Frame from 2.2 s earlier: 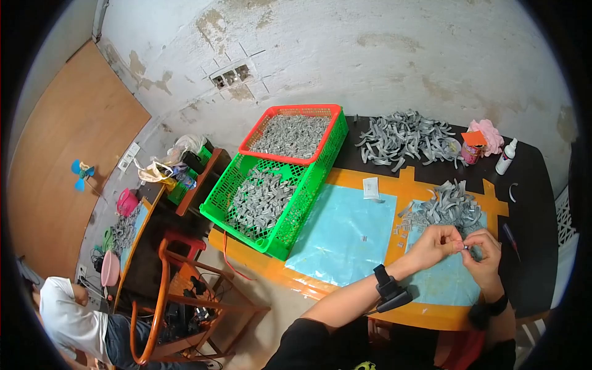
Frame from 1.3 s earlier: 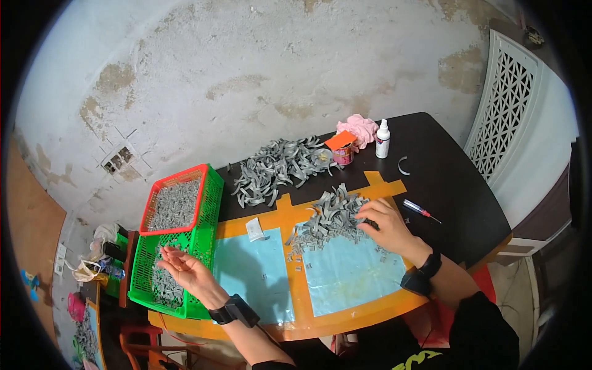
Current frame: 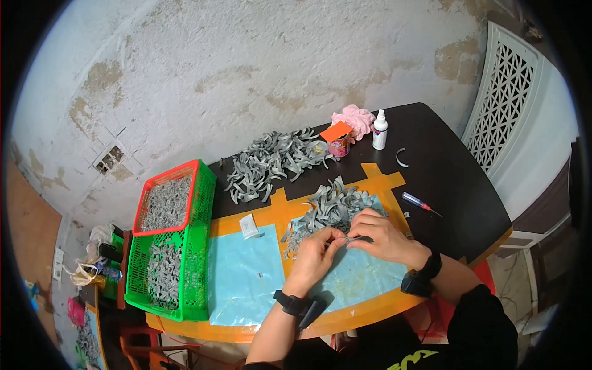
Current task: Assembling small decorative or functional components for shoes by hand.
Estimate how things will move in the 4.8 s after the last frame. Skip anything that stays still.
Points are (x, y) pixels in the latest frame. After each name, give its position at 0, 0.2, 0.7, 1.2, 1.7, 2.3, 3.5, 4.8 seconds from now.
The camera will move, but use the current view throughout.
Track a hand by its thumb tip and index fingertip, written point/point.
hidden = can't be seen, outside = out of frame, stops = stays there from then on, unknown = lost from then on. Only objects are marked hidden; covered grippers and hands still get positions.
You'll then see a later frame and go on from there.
curved grey strip: (351, 240) (348, 243) (351, 237) (347, 249) (348, 248) (349, 252) stops
small metal buckle: hidden hidden hidden (324, 239) (344, 242) (348, 251) stops
left hand: (345, 240)/(342, 238) (347, 241)/(344, 239) (300, 259)/(290, 256) (325, 246)/(323, 241) (345, 248)/(337, 247) (349, 257)/(343, 248) (350, 255)/(349, 243) (354, 259)/(353, 246)
right hand: (354, 243)/(354, 235) (356, 244)/(357, 240) (359, 236)/(354, 231) (358, 244)/(353, 239) (358, 247)/(353, 247) stops

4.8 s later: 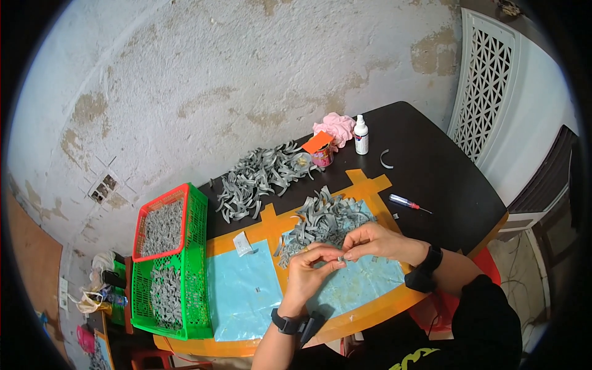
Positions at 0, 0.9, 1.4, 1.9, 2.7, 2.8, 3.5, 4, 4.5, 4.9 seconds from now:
left hand: (345, 266)/(343, 254) (344, 263)/(339, 251) (346, 264)/(344, 254) (332, 255)/(331, 250) (340, 260)/(337, 255) (340, 261)/(337, 256) (339, 257)/(331, 256) (339, 255)/(333, 253) (339, 255)/(332, 250) (334, 247)/(325, 248)
right hand: (349, 257)/(346, 257) (348, 254)/(345, 258) (348, 259)/(346, 253) (355, 254)/(344, 251) (353, 257)/(349, 256) (352, 259)/(349, 256) (347, 257)/(345, 254) (348, 254)/(344, 252) (347, 253)/(347, 249) (346, 247)/(345, 244)

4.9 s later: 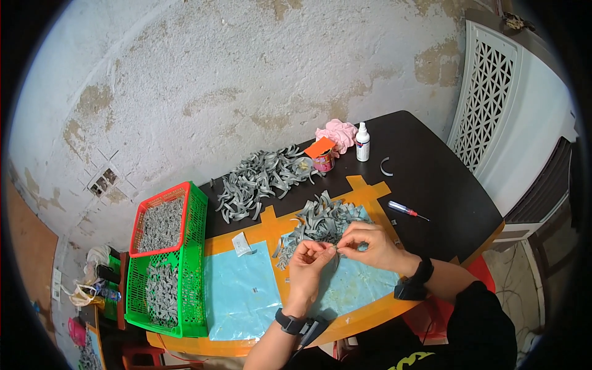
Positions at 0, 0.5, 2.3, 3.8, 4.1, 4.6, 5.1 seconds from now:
left hand: (332, 250)/(323, 251) (337, 252)/(328, 257) (336, 253)/(331, 249) (343, 262)/(339, 246) (343, 262)/(338, 244) (342, 262)/(341, 250) (340, 261)/(339, 252)

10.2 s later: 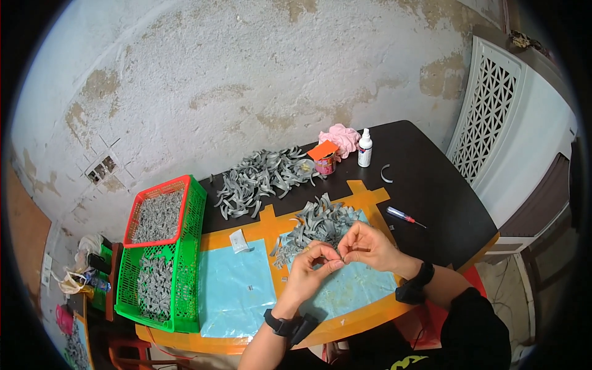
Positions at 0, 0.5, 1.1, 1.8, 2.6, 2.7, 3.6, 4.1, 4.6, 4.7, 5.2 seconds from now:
curved grey strip: (342, 260) (340, 259) (341, 260) (338, 257) (342, 259) (344, 262) (346, 262) (238, 227) hidden hidden hidden
left hand: (343, 264)/(339, 260) (342, 262)/(339, 262) (340, 258)/(340, 262) (342, 263)/(332, 255) (343, 262)/(340, 258) (343, 264)/(340, 262) (344, 263)/(338, 261) (235, 237)/(232, 226) (170, 254)/(161, 248) (226, 245)/(219, 233) (330, 254)/(327, 253)
right hand: (347, 259)/(354, 245) (347, 258)/(352, 245) (347, 264)/(348, 249) (351, 257)/(355, 248) (348, 262)/(343, 252) (349, 263)/(345, 255) (351, 263)/(348, 254) (352, 239)/(345, 234) (350, 251)/(350, 248) (350, 250)/(350, 247) (343, 258)/(346, 253)

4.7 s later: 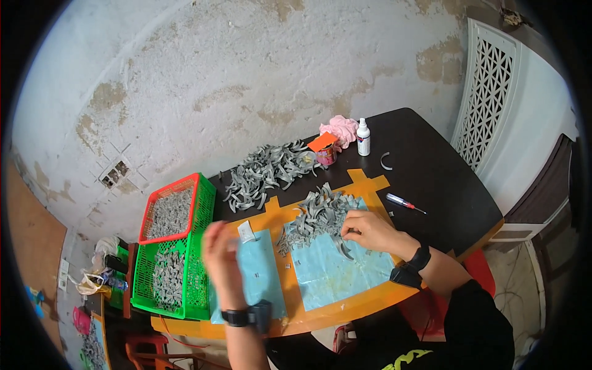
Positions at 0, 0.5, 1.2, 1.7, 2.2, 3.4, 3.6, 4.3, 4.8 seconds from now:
curved grey strip: (345, 248) (343, 252) (342, 251) (341, 252) (340, 250) (349, 247) (356, 241) (360, 230) (363, 230)
left hand: (230, 236)/(224, 226) (330, 242)/(327, 242) (310, 250)/(302, 243) (313, 238)/(308, 238) (315, 238)/(312, 230) (339, 233)/(338, 228) (342, 231)/(340, 227) (352, 225)/(344, 225) (355, 214)/(348, 219)
right hand: (349, 238)/(349, 235) (342, 246)/(345, 241) (342, 243)/(341, 239) (340, 244)/(340, 240) (341, 240)/(338, 236) (358, 228)/(359, 228) (364, 220)/(366, 221) (366, 210)/(369, 211) (367, 208)/(368, 208)

